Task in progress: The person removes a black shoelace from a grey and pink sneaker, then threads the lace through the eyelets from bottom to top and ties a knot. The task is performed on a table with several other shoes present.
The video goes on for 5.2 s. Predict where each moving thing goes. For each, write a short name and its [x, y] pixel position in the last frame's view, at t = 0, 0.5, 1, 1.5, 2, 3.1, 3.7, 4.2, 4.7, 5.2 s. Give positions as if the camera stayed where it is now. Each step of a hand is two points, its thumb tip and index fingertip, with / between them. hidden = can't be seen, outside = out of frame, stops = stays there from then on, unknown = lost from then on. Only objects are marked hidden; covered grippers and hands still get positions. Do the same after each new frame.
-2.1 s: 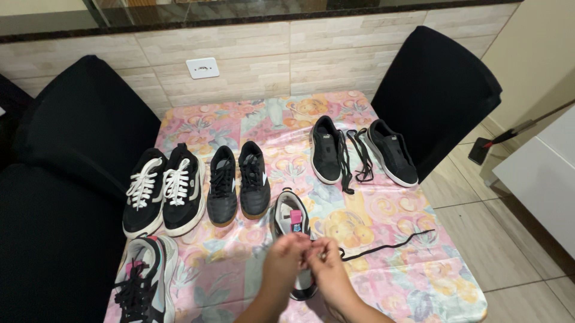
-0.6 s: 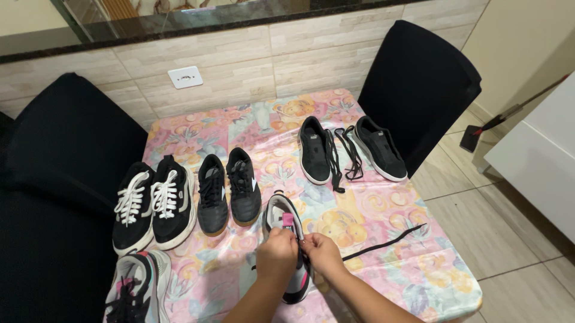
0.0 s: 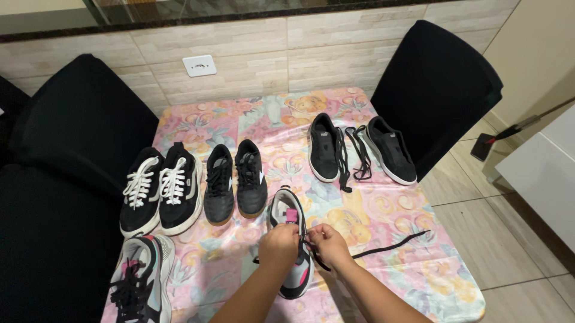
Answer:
black shoelace: [318, 257] [332, 243] [339, 238] [322, 258] [325, 257] [323, 259] [325, 262] [321, 255] [323, 258] [322, 251]
left hand: [297, 233]/[296, 230] [293, 229]/[293, 232] [289, 233]/[294, 233] [294, 236]/[296, 236] [296, 238]/[294, 234] [296, 236]/[297, 232] [298, 235]/[292, 232] [280, 218]/[285, 213] [285, 221]/[282, 219] [285, 226]/[280, 213]
right hand: [311, 231]/[310, 232] [420, 215]/[421, 213] [475, 213]/[472, 209] [309, 227]/[313, 227] [308, 231]/[307, 241] [308, 229]/[311, 239] [300, 226]/[305, 215] [307, 226]/[305, 224] [311, 236]/[311, 236] [317, 249]/[318, 246]

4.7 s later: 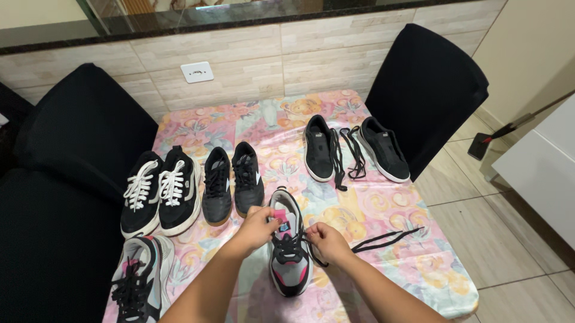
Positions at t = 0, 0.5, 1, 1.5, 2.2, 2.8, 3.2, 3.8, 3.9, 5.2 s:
black shoelace: [319, 257] [317, 249] [317, 258] [319, 258] [315, 261] [318, 263] [318, 263] [318, 263] [328, 258] [338, 245]
left hand: [282, 221]/[278, 219] [281, 225]/[276, 213] [292, 242]/[294, 233] [291, 237]/[293, 237] [292, 239]/[290, 237] [292, 238]/[288, 236] [283, 225]/[286, 211] [276, 217]/[279, 205] [277, 219]/[279, 209] [322, 261]/[322, 262]
right hand: [308, 235]/[308, 236] [313, 247]/[313, 245] [305, 233]/[306, 233] [309, 229]/[307, 241] [307, 238]/[307, 235] [297, 229]/[300, 218] [298, 228]/[299, 218] [334, 244]/[335, 239] [353, 252]/[351, 247] [377, 181]/[368, 173]

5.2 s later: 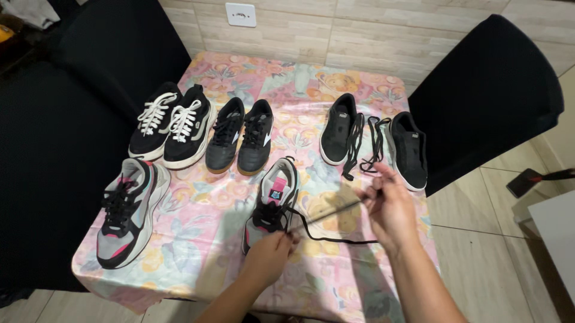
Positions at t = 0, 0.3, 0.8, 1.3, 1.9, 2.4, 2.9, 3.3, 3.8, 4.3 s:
black shoelace: [310, 226] [299, 233] [278, 216] [260, 208] [261, 208] [261, 208] [262, 207] [256, 207] [259, 207] [265, 211]
left hand: [294, 237]/[295, 238] [303, 225]/[300, 216] [259, 224]/[264, 223] [243, 192]/[242, 175] [261, 196]/[266, 185] [262, 195]/[266, 187] [262, 194]/[265, 187] [261, 194]/[265, 187] stops
right hand: [377, 179]/[371, 167] [322, 210]/[321, 192] [279, 235]/[274, 232] [265, 213]/[269, 213] [263, 211]/[267, 215] [263, 210]/[267, 214] [264, 208]/[269, 213] [258, 208]/[261, 207] stops

